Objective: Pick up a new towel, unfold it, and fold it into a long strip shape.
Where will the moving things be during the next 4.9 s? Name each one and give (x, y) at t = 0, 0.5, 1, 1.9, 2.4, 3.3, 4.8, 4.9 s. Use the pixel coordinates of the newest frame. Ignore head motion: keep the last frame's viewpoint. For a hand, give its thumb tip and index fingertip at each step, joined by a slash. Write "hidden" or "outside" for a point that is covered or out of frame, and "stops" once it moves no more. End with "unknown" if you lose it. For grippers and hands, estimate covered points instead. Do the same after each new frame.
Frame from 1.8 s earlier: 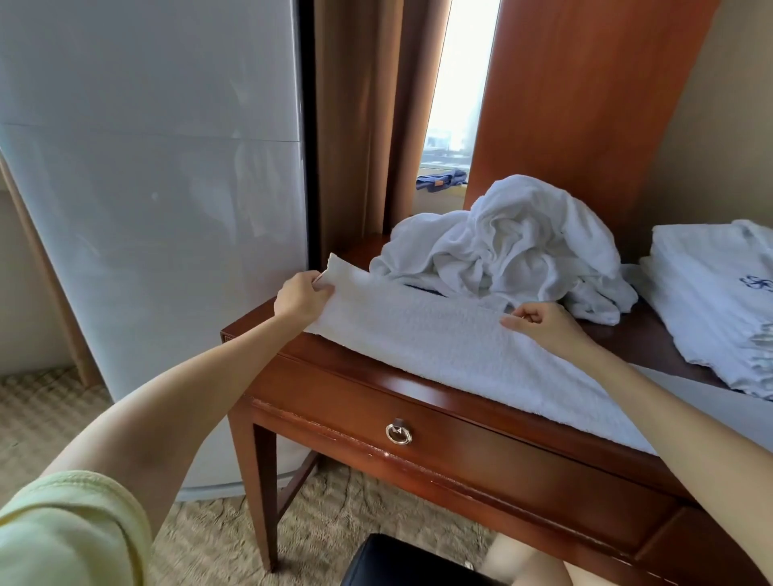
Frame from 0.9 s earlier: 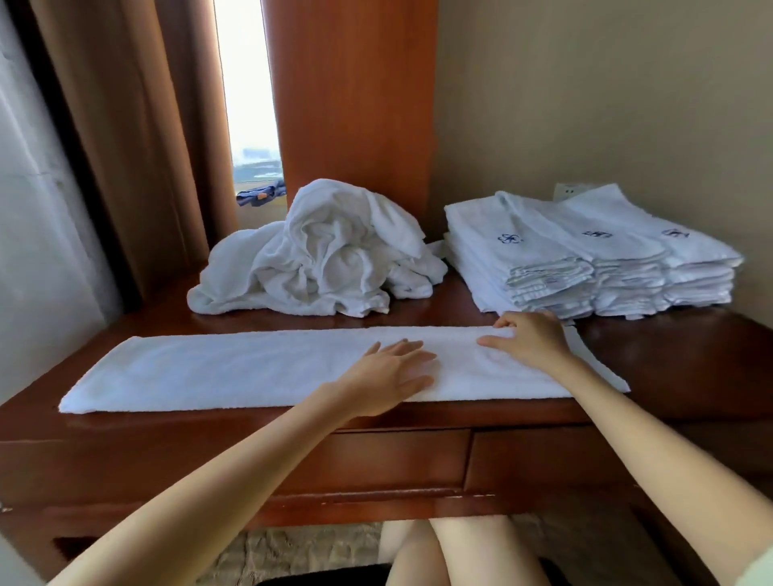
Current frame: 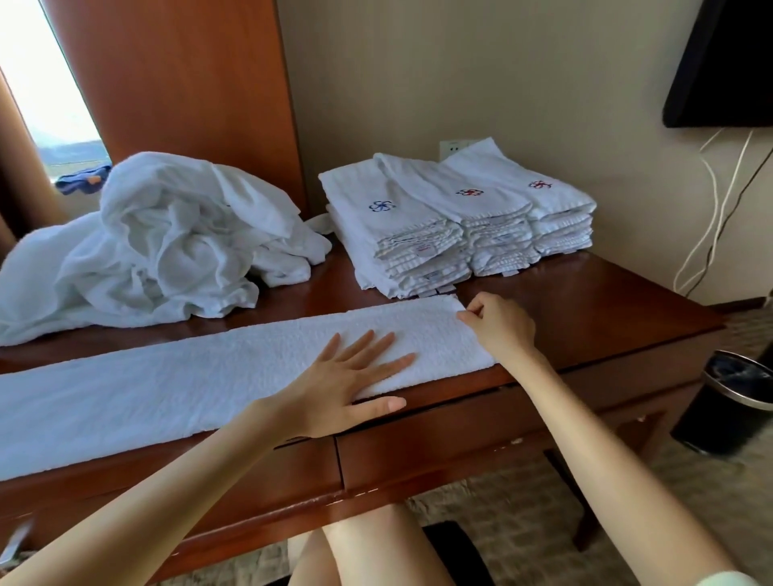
white towel with blue flower logo: (199, 387) (198, 388) (213, 383) (177, 391) (256, 345) (353, 350) (367, 280) (381, 246)
left hand: (398, 401)/(416, 353) (339, 351)/(347, 322) (57, 399)/(65, 369) outside (320, 387)/(330, 310) (334, 345)/(321, 318) (333, 215)/(319, 171) (356, 155)/(342, 108)
right hand: (459, 309)/(468, 313) (372, 329)/(374, 308) (260, 338)/(261, 310) outside (339, 292)/(338, 293) (446, 290)/(450, 254) (383, 236)/(395, 193) (383, 183)/(389, 157)

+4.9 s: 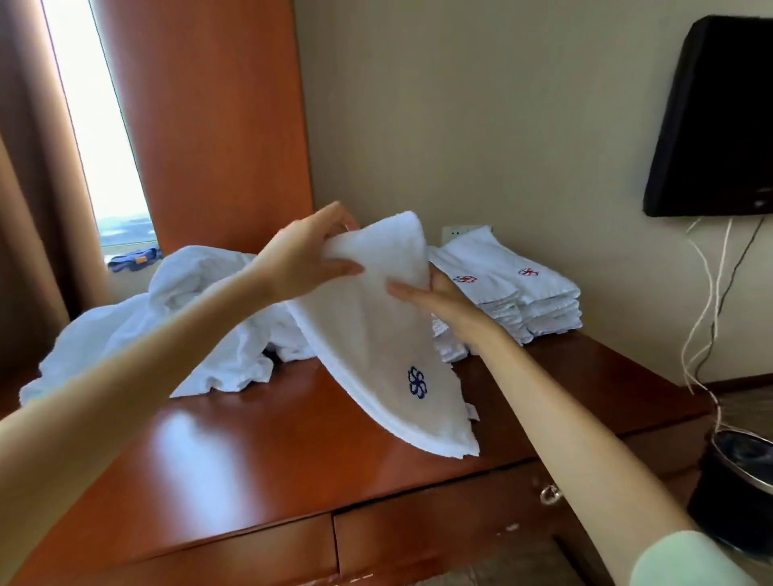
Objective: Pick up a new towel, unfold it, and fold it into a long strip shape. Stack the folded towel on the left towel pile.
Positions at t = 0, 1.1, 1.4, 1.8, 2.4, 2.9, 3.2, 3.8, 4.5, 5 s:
white towel with blue flower logo: (380, 338) (396, 276) (397, 282) (394, 288) (390, 291) (388, 276) (389, 282) stops
white towel with blue flower logo: hidden hidden hidden hidden hidden hidden (241, 343) (250, 346) (278, 387) (271, 370)
left hand: (361, 270)/(352, 235) (396, 299)/(353, 272) (396, 294)/(361, 270) (394, 299)/(369, 277) (386, 301)/(374, 277) (300, 362)/(292, 334) (255, 381)/(242, 361) (276, 357)/(274, 364) (242, 354)/(241, 328) (219, 298)/(207, 268)
right hand: (384, 286)/(390, 262) (377, 220)/(384, 222) (378, 236)/(392, 241) (383, 245)/(389, 242) (364, 261)/(368, 249) (363, 317)/(360, 301) (279, 376)/(271, 365) (308, 326)/(286, 339) (296, 372)/(308, 349) (259, 381)/(243, 355)

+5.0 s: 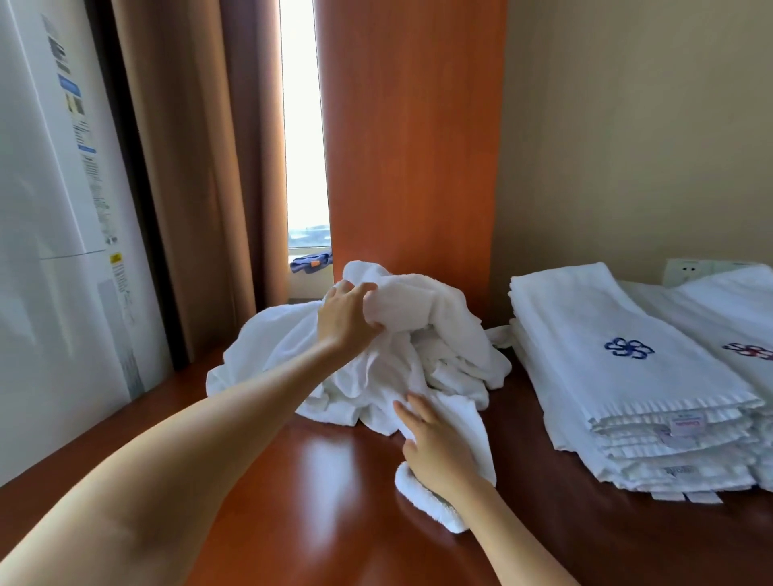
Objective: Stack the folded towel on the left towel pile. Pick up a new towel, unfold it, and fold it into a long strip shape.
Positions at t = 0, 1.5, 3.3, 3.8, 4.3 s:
white towel with blue flower logo: (423, 417) (401, 394) (376, 486) (383, 548) outside
left hand: (380, 319)/(373, 283) (406, 351)/(400, 327) unknown
right hand: (409, 429)/(394, 391) (423, 416)/(427, 366) (416, 519)/(427, 472) unknown

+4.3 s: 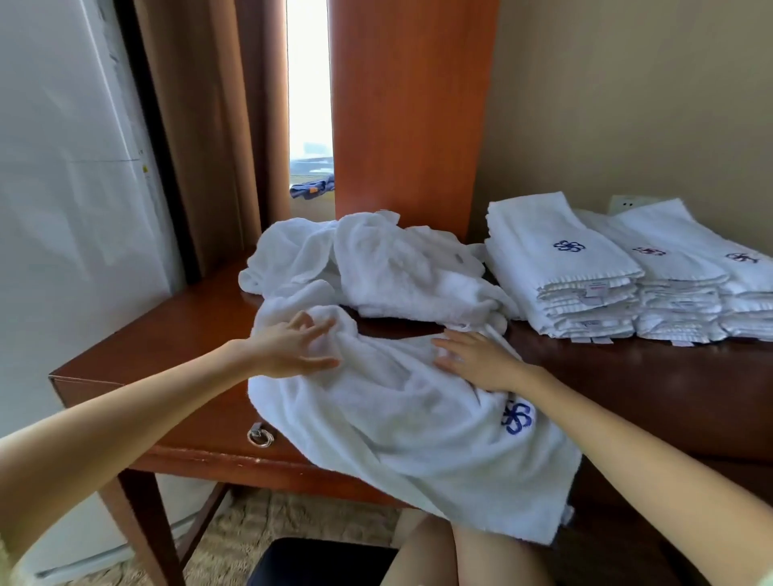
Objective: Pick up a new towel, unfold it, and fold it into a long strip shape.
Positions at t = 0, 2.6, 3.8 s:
white towel with blue flower logo: (405, 411) (420, 359) (349, 370)
left hand: (338, 361)/(335, 317) (287, 305)/(270, 284) (386, 377)/(342, 394)
right hand: (436, 362)/(434, 343) (482, 327)/(479, 331) (497, 389)/(494, 402)

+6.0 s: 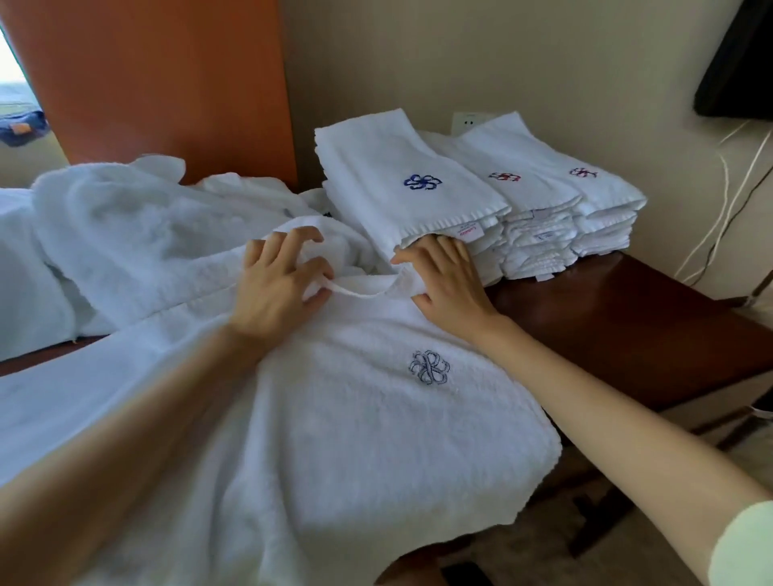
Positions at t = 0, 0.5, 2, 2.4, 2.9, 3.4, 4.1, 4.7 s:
white towel with blue flower logo: (242, 423) (211, 473) (231, 495) (208, 495) (200, 466) (181, 501) (188, 486) (189, 482)
left hand: (324, 288)/(323, 274) (341, 382)/(355, 374) (20, 480)/(22, 417) outside outside outside outside outside
right hand: (422, 285)/(402, 260) (519, 373)/(487, 374) (400, 353)/(380, 321) (163, 416)/(146, 345) (207, 368)/(209, 356) (214, 389)/(190, 366) (217, 388)/(176, 370) (224, 341)/(207, 326)

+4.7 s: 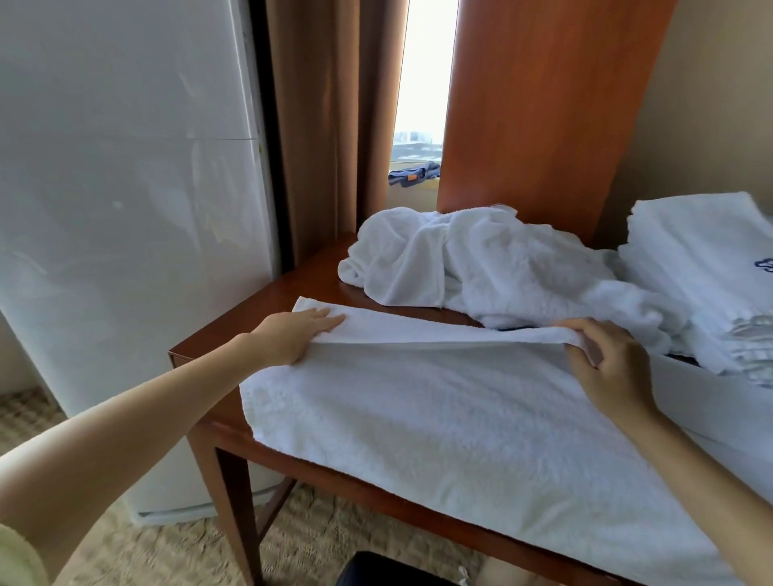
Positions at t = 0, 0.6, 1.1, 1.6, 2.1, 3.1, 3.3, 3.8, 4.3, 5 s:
white towel with blue flower logo: (513, 423) (520, 431) (520, 436) (518, 423) (535, 432) (547, 434) (564, 449) (565, 443) (575, 442) (561, 395)
left hand: (298, 338)/(347, 309) (322, 357)/(373, 333) (572, 420)/(580, 353) (695, 432)/(727, 380) (711, 447)/(767, 445) outside outside outside outside (767, 404)/(734, 400)
right hand: (571, 340)/(557, 326) (619, 380)/(560, 362) (686, 425)/(684, 365) outside outside outside outside outside outside outside

